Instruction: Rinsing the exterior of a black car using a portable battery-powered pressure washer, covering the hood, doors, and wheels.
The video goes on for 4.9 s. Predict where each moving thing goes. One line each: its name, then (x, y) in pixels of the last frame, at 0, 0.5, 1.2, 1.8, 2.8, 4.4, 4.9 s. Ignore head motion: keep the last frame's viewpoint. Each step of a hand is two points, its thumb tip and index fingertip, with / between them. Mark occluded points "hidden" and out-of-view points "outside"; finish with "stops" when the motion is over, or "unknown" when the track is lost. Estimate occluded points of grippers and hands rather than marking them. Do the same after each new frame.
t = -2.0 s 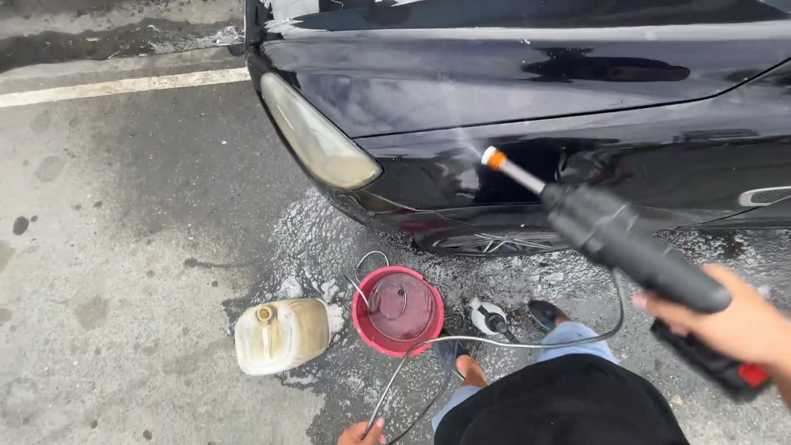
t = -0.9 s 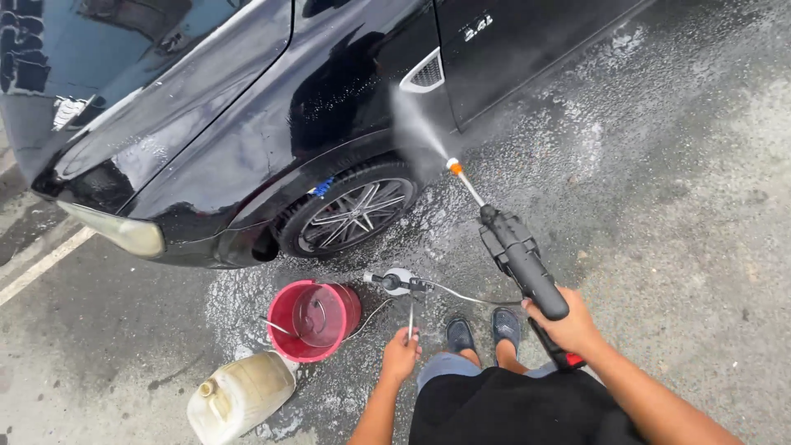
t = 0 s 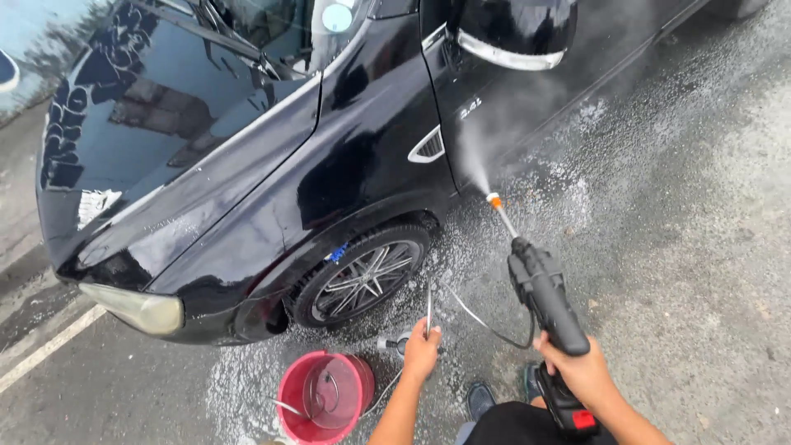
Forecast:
black cordless pressure washer gun: (546, 300) (522, 247) (498, 137) outside outside hidden hidden
thin grey intake hose: (466, 310) (479, 300) (580, 147) outside outside (671, 68) (612, 96)
left hand: (438, 332)/(431, 321) (538, 281)/(540, 269) (518, 166)/(529, 178) outside outside unknown
right hand: (537, 346)/(540, 345) (530, 313)/(545, 270) unknown

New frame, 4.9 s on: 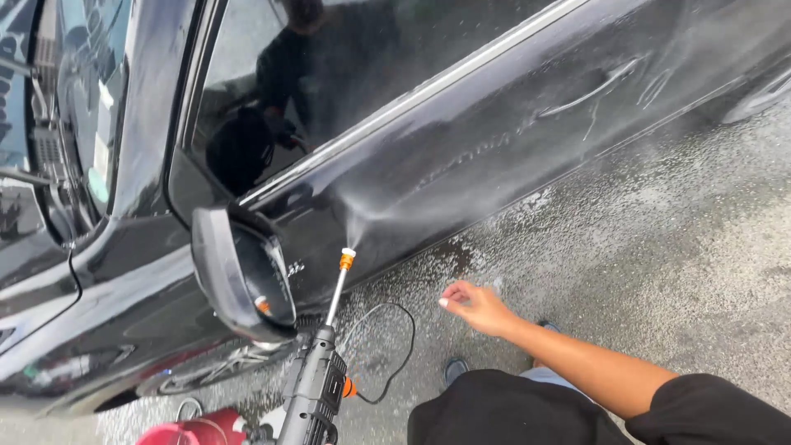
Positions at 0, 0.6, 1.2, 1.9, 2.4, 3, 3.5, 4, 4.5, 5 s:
black cordless pressure washer gun: hidden (363, 386) (456, 380) (398, 436) (503, 343) (640, 289) (545, 299) (611, 279) outside (774, 243)
thin grey intake hose: (396, 336) (335, 340) (371, 353) (425, 338) (409, 353) (480, 393) (497, 393) (520, 428) outside (626, 361)
right hand: (442, 301)/(445, 298) (459, 351)/(466, 353) (544, 347)/(550, 351) (585, 344)/(592, 349) (625, 360)/(630, 364) (675, 392)/(677, 398) (669, 377)/(673, 385) (664, 329)/(664, 338) (700, 291)/(711, 295) (701, 316)/(709, 323)

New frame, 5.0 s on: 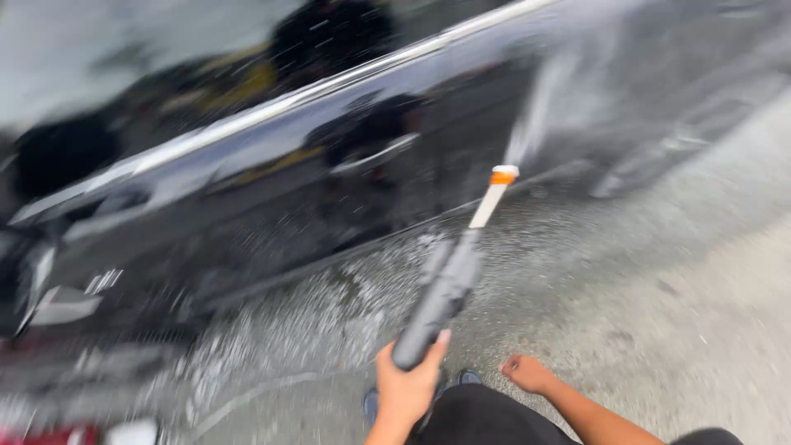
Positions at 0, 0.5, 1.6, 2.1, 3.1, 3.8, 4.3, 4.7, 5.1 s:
black cordless pressure washer gun: (441, 300) (482, 252) (485, 208) (358, 166) (325, 290) (148, 372) outside outside outside
thin grey intake hose: (272, 387) hidden (499, 241) (399, 230) (166, 411) outside hidden hidden hidden
left hand: (447, 333)/(435, 349) (488, 281)/(467, 295) (490, 233)/(482, 245) (371, 198)/(357, 184) (339, 334)/(338, 327) (77, 305)/(123, 315) outside outside outside
right hand: (500, 366)/(507, 374) (536, 385)/(542, 392) (547, 377)/(550, 386) (539, 374)/(544, 383) (360, 358)/(359, 313) (163, 419)/(184, 403) outside outside outside

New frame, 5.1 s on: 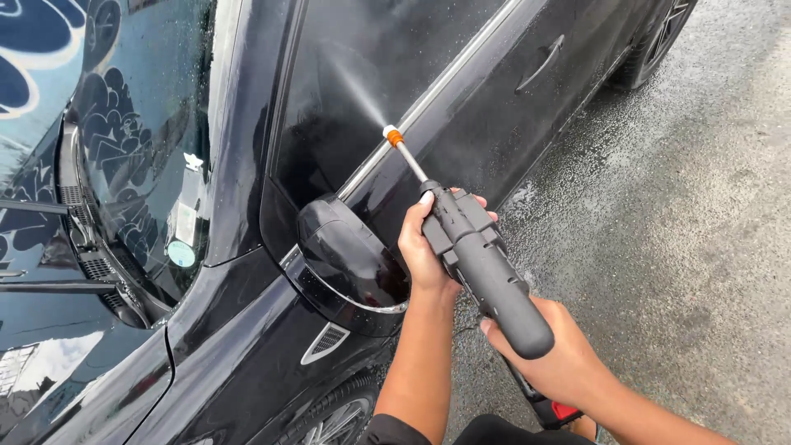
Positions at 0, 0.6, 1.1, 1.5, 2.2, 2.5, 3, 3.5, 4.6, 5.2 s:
black cordless pressure washer gun: (480, 263) (470, 237) (486, 219) (524, 177) (595, 91) (616, 73) (575, 31) outside outside outside
thin grey intake hose: hidden (458, 369) (455, 365) (490, 330) (580, 242) (595, 222) (572, 136) (545, 37) outside outside
left hand: (430, 199)/(461, 197) (438, 171)/(467, 177) (462, 152)/(489, 158) (501, 111)/(528, 118) (576, 32)/(596, 41) (602, 12)/(623, 23) outside outside outside outside
right hand: (484, 326)/(506, 338) (463, 296)/(474, 308) (476, 271)/(485, 296) (516, 224)/(524, 247) (587, 135)/(594, 153) (604, 120)/(608, 134) (577, 90)/(601, 99) outside/(537, 7) outside outside

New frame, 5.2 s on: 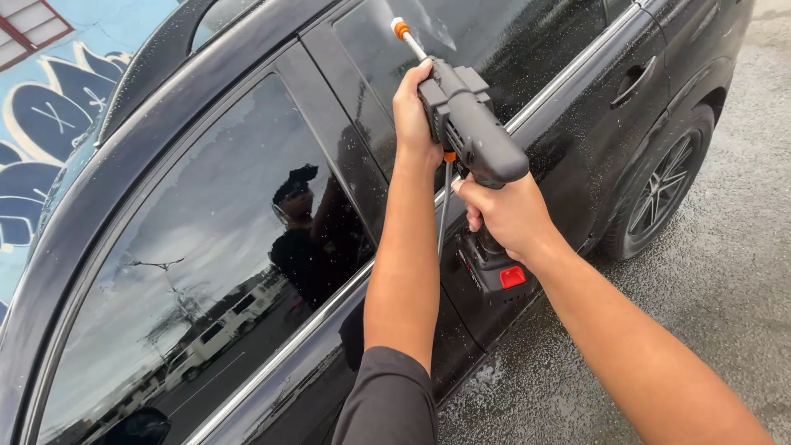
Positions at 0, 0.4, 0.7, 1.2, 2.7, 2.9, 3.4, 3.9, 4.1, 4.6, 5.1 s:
black cordless pressure washer gun: (470, 126) (553, 90) (613, 68) (685, 1) outside outside outside outside outside outside outside
thin grey intake hose: (444, 216) (501, 242) (555, 255) (601, 161) (684, 137) (690, 142) (695, 145) (700, 151) (706, 155) (709, 161) (714, 179)
left hand: (428, 62)/(441, 75) (517, 22)/(530, 40) outside/(590, 19) outside outside outside outside outside outside outside outside
right hand: (458, 183)/(474, 199) (532, 149)/(549, 161) (585, 126)/(603, 133) (649, 55)/(665, 66) (751, 4)/(766, 7) (754, 5)/(768, 9) (755, 16)/(766, 20) (762, 24)/(773, 27) (765, 27)/(776, 32) (777, 36)/(789, 41) (774, 51)/(779, 57)

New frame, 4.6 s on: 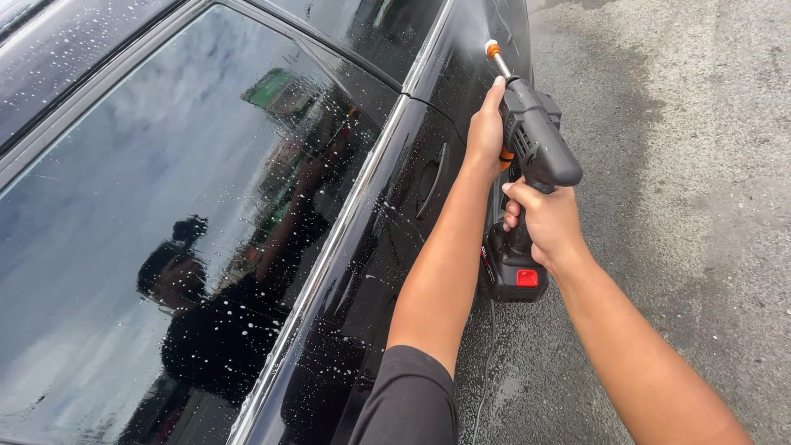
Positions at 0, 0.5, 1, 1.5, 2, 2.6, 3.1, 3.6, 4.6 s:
black cordless pressure washer gun: (534, 138) (544, 150) (553, 162) (559, 171) (564, 183) (579, 197) (605, 201) (646, 157) (615, 46)
thin grey intake hose: (489, 358) (502, 378) (508, 385) (515, 384) (519, 386) (529, 384) (549, 385) (560, 356) (592, 270)
left hand: (502, 80)/(523, 101) (524, 90)/(538, 114) (537, 102)/(545, 124) (543, 121)/(546, 141) (552, 132)/(552, 153) (569, 148)/(564, 166) (591, 155)/(586, 176) (600, 149)/(578, 158) (554, 49)/(528, 85)
right hand: (507, 187)/(518, 196) (514, 194)/(520, 203) (523, 204)/(529, 212) (531, 209)/(536, 218) (535, 220)/(540, 226) (549, 229)/(554, 234) (573, 232)/(580, 237) (655, 198)/(636, 195) (624, 63)/(643, 75)

